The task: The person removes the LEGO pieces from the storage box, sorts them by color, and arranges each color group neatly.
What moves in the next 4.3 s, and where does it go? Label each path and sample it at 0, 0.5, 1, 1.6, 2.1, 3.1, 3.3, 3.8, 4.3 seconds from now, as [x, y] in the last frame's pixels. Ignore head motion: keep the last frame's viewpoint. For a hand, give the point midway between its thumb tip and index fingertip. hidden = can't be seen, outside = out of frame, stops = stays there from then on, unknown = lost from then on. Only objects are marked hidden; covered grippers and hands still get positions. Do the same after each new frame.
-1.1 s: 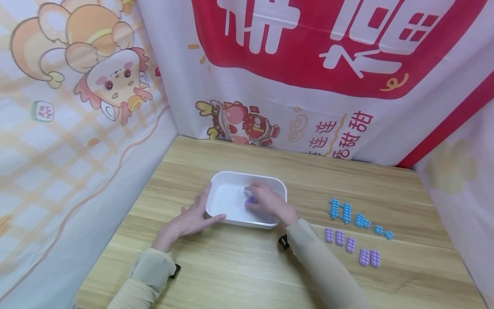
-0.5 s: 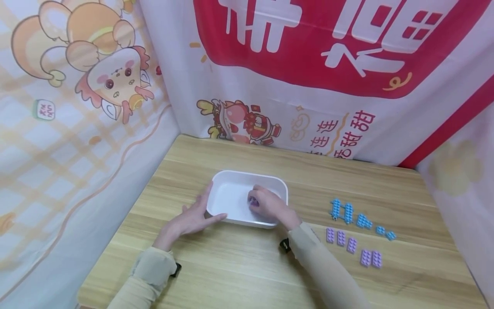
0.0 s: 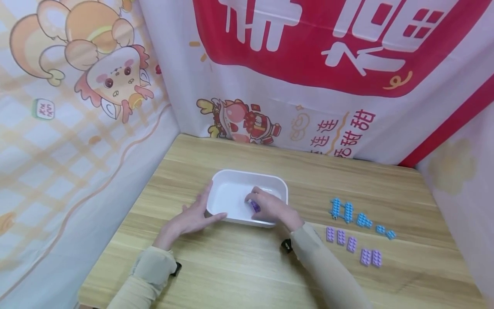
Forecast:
purple LEGO brick: [254, 205] [253, 197] [255, 193] [259, 195] [272, 198] [340, 224] [360, 234] [385, 250] [395, 255]
right hand: [244, 209] [244, 201] [247, 193] [253, 195] [266, 198] [333, 223] [352, 233] [378, 248] [387, 252]

